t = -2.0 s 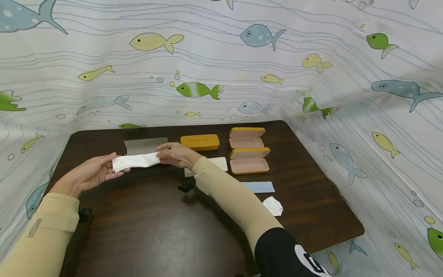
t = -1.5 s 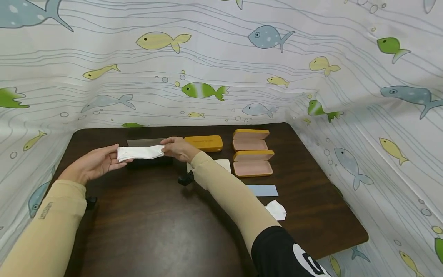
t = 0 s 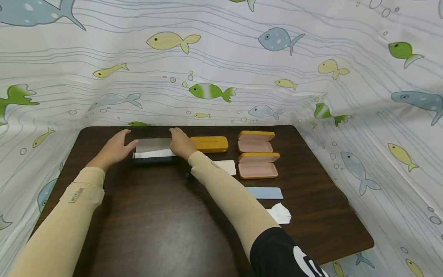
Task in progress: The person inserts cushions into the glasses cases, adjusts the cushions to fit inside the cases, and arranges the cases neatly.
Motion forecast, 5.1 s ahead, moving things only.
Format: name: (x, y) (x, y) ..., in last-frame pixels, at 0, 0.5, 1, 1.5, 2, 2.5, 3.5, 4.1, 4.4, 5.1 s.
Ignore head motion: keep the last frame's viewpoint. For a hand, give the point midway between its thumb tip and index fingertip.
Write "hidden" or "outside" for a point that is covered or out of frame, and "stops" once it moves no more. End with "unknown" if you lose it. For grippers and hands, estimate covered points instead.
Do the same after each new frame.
folded white cloth: (276, 215) (276, 215) (276, 215) (276, 215) (276, 215) (276, 215) (276, 215) (283, 219) (287, 218) (291, 216)
left hand: (127, 135) (135, 148) (133, 154) (134, 170) (133, 169) (139, 164) (219, 201) (251, 211) (255, 213) (257, 213)
right hand: (167, 135) (160, 143) (161, 149) (161, 167) (161, 163) (166, 168) (226, 193) (280, 206) (285, 207) (288, 207)

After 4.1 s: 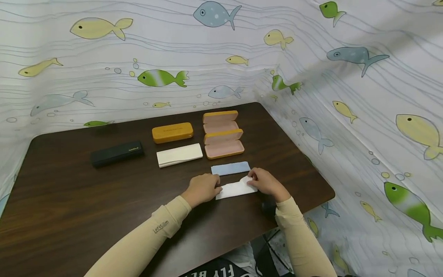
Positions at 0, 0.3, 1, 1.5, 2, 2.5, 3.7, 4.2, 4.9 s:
folded white cloth: (237, 189) (241, 187) (241, 183) (234, 175) (225, 167) (218, 158) (207, 134) (205, 126) (206, 120)
left hand: (216, 190) (219, 191) (221, 190) (215, 180) (210, 166) (201, 151) (188, 127) (186, 118) (185, 115)
right hand: (245, 181) (250, 181) (251, 179) (243, 171) (235, 157) (230, 148) (219, 124) (217, 119) (216, 114)

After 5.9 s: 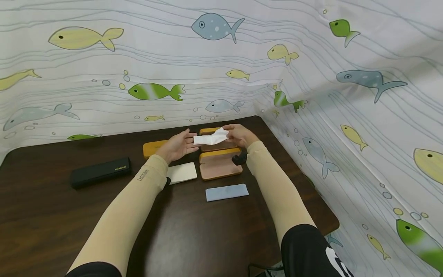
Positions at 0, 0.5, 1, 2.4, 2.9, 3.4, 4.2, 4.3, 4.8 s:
folded white cloth: (211, 138) (214, 139) (218, 145) (218, 145) (218, 145) (218, 145) hidden hidden hidden
left hand: (189, 131) (192, 132) (189, 135) (199, 134) (196, 138) (195, 144) (185, 142) (184, 145) (188, 170)
right hand: (221, 132) (224, 133) (228, 134) (229, 130) (230, 133) (230, 140) (233, 138) (235, 138) (243, 164)

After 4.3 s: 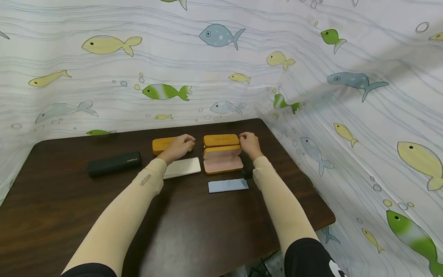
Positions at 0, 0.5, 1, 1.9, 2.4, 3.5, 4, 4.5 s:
folded light blue cloth: (228, 185) (228, 185) (228, 185) (228, 185) (228, 185) (220, 174) (219, 168) (217, 163)
left hand: (190, 141) (193, 162) (197, 177) (206, 185) (207, 188) (202, 172) (197, 161) (195, 157)
right hand: (237, 136) (244, 161) (239, 171) (237, 182) (238, 184) (232, 171) (231, 164) (230, 160)

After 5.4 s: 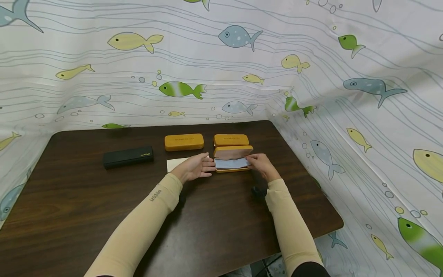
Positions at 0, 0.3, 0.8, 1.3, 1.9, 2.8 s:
left hand: (207, 157) (205, 155) (210, 148) (214, 152) (213, 160) (213, 163)
right hand: (244, 158) (248, 154) (247, 147) (246, 151) (246, 159) (245, 164)

